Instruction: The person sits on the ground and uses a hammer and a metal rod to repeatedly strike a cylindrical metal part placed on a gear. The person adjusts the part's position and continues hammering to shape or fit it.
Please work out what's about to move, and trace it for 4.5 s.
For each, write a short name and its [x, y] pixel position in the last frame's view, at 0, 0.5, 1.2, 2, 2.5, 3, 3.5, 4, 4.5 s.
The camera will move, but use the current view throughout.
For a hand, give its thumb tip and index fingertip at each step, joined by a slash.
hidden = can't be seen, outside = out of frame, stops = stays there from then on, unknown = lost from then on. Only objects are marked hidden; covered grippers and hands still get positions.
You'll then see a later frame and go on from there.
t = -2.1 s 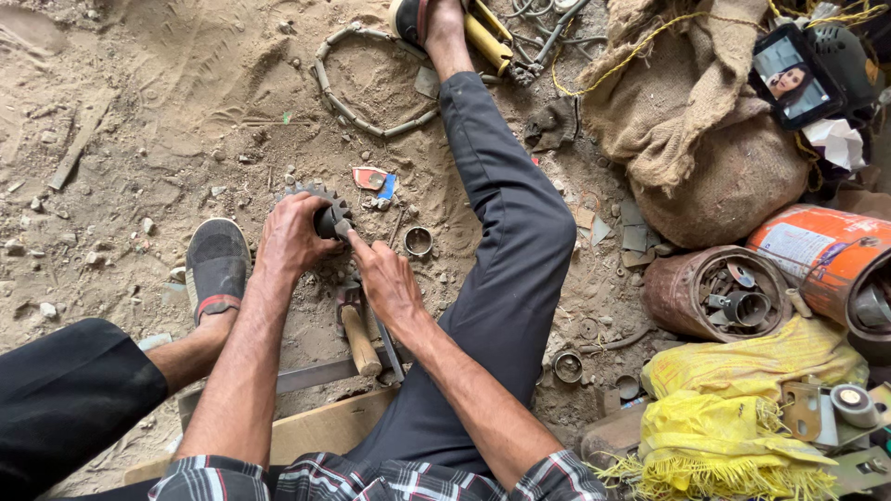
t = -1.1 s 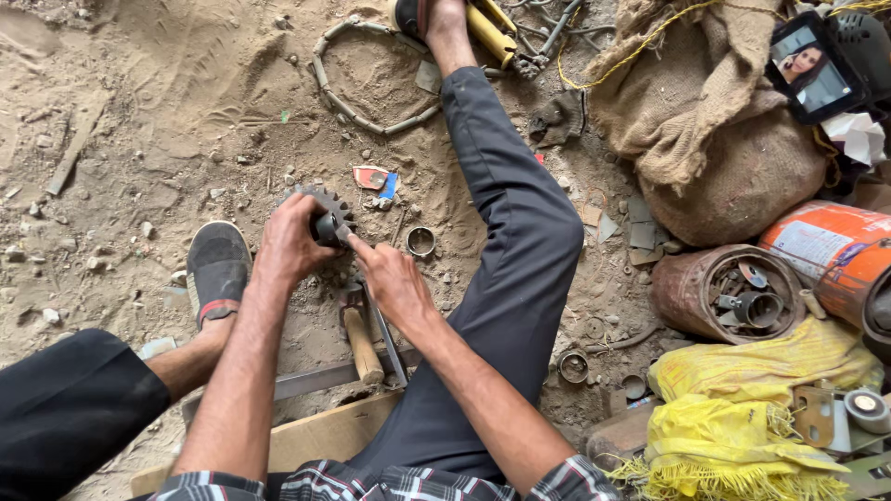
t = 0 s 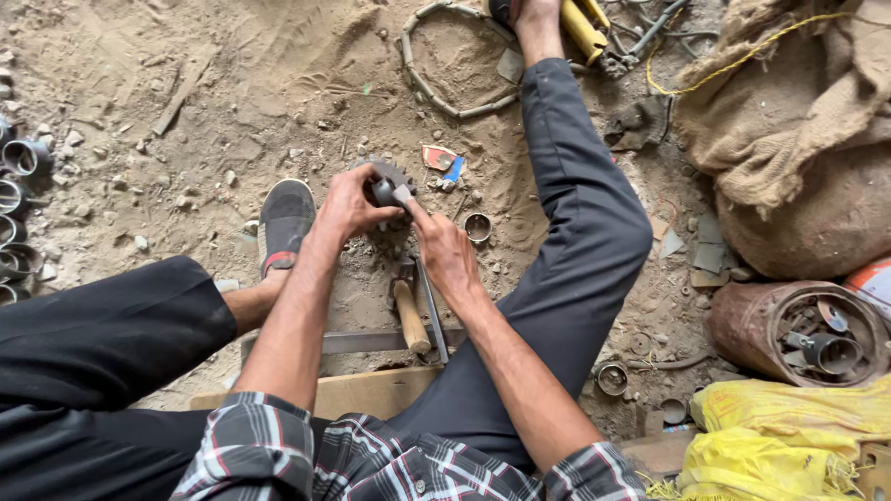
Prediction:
short dark metal cylindrical ring: [383, 192] [395, 202] [396, 192] [394, 187] [334, 98] [403, 196] [395, 196] [421, 203] [420, 206]
flat-tipped metal chisel rod: [406, 199] [414, 215] [416, 201] [423, 196] [400, 212] [435, 212] [420, 214] hidden hidden
left hand: [400, 212]/[388, 179] [394, 218]/[392, 186] [398, 218]/[394, 184] [405, 214]/[393, 180] [326, 117]/[352, 90] [389, 227]/[424, 184] [378, 217]/[409, 189] [402, 217]/[434, 193] [405, 228]/[453, 194]
right hand: [420, 226]/[413, 198] [424, 237]/[419, 210] [421, 231]/[420, 204] [436, 214]/[434, 188] [420, 239]/[422, 224] [442, 227]/[452, 212] [423, 216]/[428, 192] [436, 204]/[434, 200] [433, 203]/[432, 199]

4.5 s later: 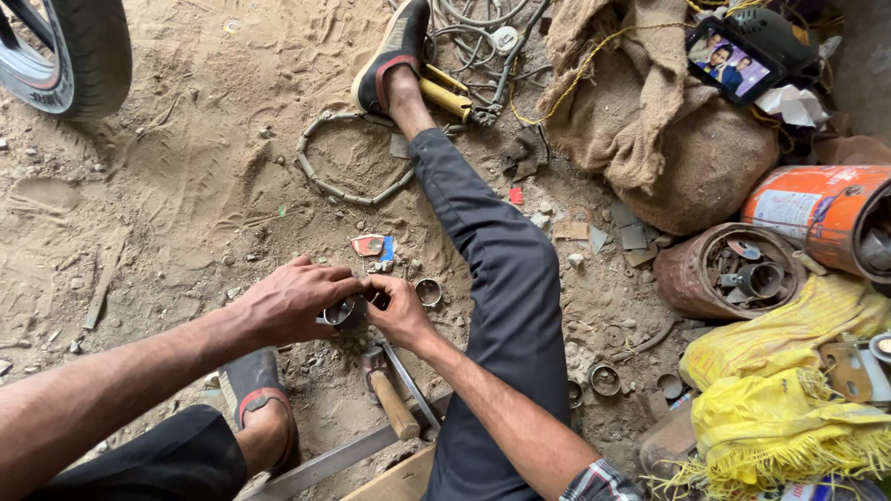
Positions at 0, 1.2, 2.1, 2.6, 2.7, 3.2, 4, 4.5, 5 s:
short dark metal cylindrical ring: [343, 310] [350, 298] [326, 296] [328, 299] [329, 301] [331, 313] [326, 309] [293, 320] [318, 313]
flat-tipped metal chisel rod: hidden [377, 289] [359, 313] [359, 313] [359, 313] [359, 311] [360, 309] [337, 310] [360, 310]
left hand: [336, 336]/[368, 286] [347, 325]/[351, 281] [336, 318]/[347, 277] [331, 323]/[335, 278] [330, 326]/[335, 279] [332, 342]/[340, 292] [331, 334]/[323, 294] [291, 342]/[293, 299] [320, 331]/[310, 294]
right hand: [355, 300]/[354, 296] [357, 291]/[362, 296] [392, 257]/[399, 235] [356, 289]/[347, 282] [352, 294]/[348, 287] [347, 303]/[350, 299] [336, 314]/[353, 304] [358, 331]/[352, 306] [365, 320]/[360, 301]

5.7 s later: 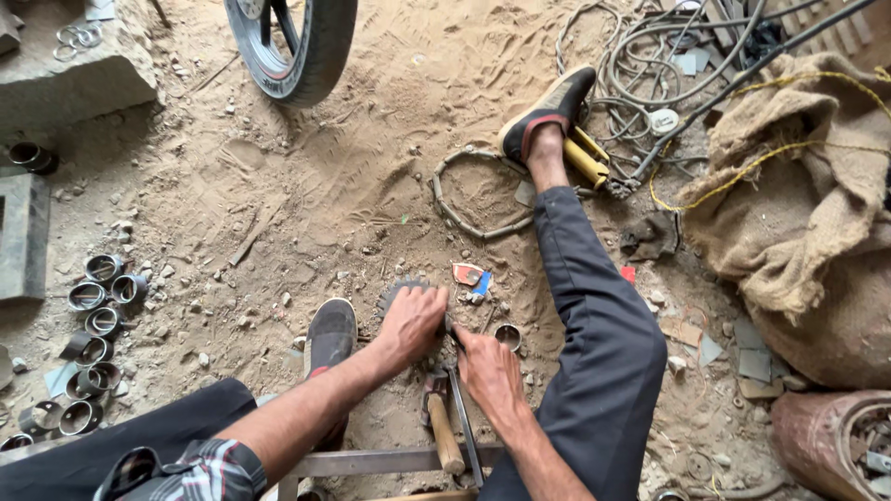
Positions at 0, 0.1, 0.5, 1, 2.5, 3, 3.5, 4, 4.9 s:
short dark metal cylindrical ring: [443, 324] [445, 320] [445, 319] [445, 318] [445, 313] [442, 303] [441, 311] [436, 309] [431, 306]
flat-tipped metal chisel rod: [454, 333] [455, 332] [455, 328] [455, 322] [456, 321] [453, 311] stops
left hand: [440, 327]/[435, 302] [438, 329]/[436, 295] [439, 326]/[436, 298] [433, 303]/[443, 271] [434, 301]/[441, 279] [440, 319]/[439, 291] [434, 328]/[437, 288] [435, 325]/[435, 290] [433, 328]/[429, 295]

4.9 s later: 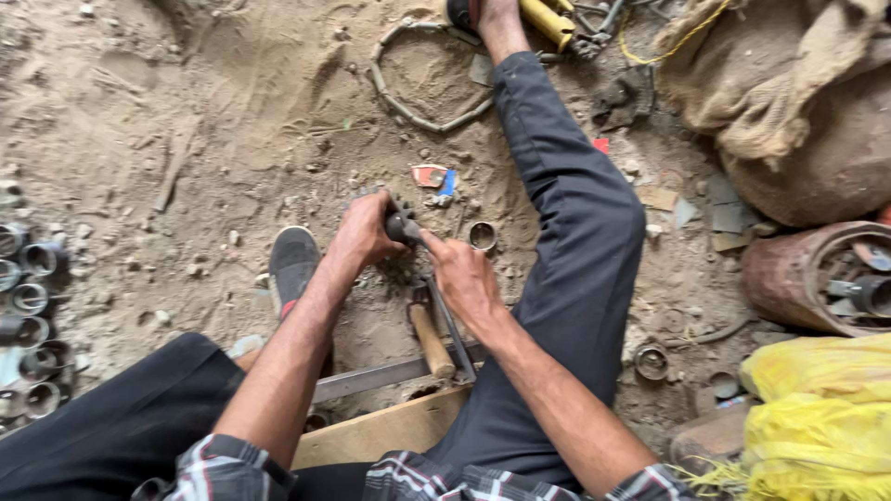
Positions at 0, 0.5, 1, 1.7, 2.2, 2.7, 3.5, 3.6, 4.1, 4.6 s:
short dark metal cylindrical ring: [395, 227] [394, 226] [396, 228] [391, 232] [385, 228] [387, 225] [382, 228] [380, 227] [384, 237] [376, 230]
flat-tipped metal chisel rod: [416, 232] [410, 229] [407, 233] [404, 231] [405, 234] [408, 231] [407, 232] [405, 234] [410, 247] [397, 236]
left hand: [402, 249]/[390, 215] [402, 239]/[384, 207] [396, 246]/[383, 202] [395, 242]/[378, 199] [395, 247]/[384, 216] [396, 246]/[389, 214] [399, 247]/[380, 215] [398, 248]/[380, 218] [376, 246]/[372, 215] [385, 244]/[371, 218]

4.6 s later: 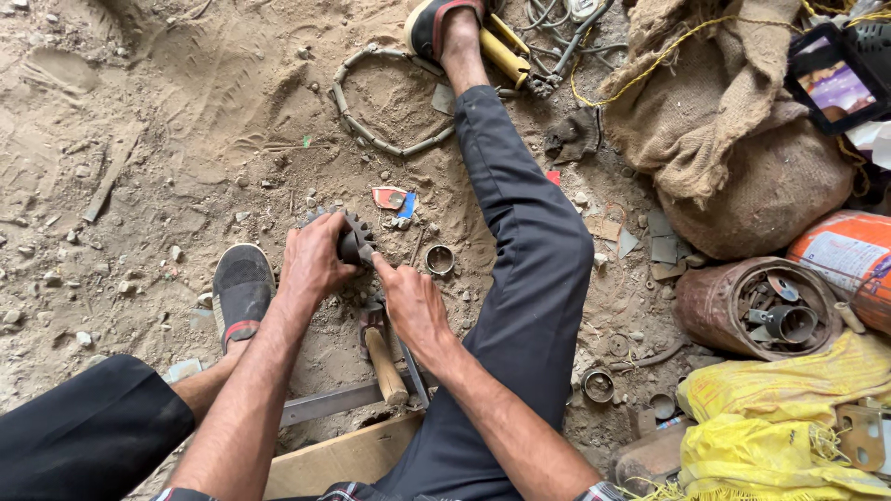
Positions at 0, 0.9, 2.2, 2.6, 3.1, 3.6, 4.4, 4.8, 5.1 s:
short dark metal cylindrical ring: [348, 248] [353, 246] [369, 254] [358, 247] [365, 243] [351, 256] stops
flat-tipped metal chisel rod: [369, 255] [371, 252] [380, 256] [381, 251] [389, 236] [376, 252] [370, 260] stops
left hand: [356, 263]/[343, 236] [357, 258]/[346, 228] [347, 253]/[352, 226] [354, 270]/[355, 237] [366, 268]/[356, 225] [376, 264]/[343, 241] [369, 272]/[334, 247] stops
right hand: [393, 274]/[379, 250] [399, 272]/[382, 248] [407, 276]/[388, 250] [406, 274]/[391, 250] [394, 255]/[396, 226] [403, 280]/[387, 251] [396, 287]/[379, 257] [388, 285]/[381, 258] [383, 282]/[379, 255]

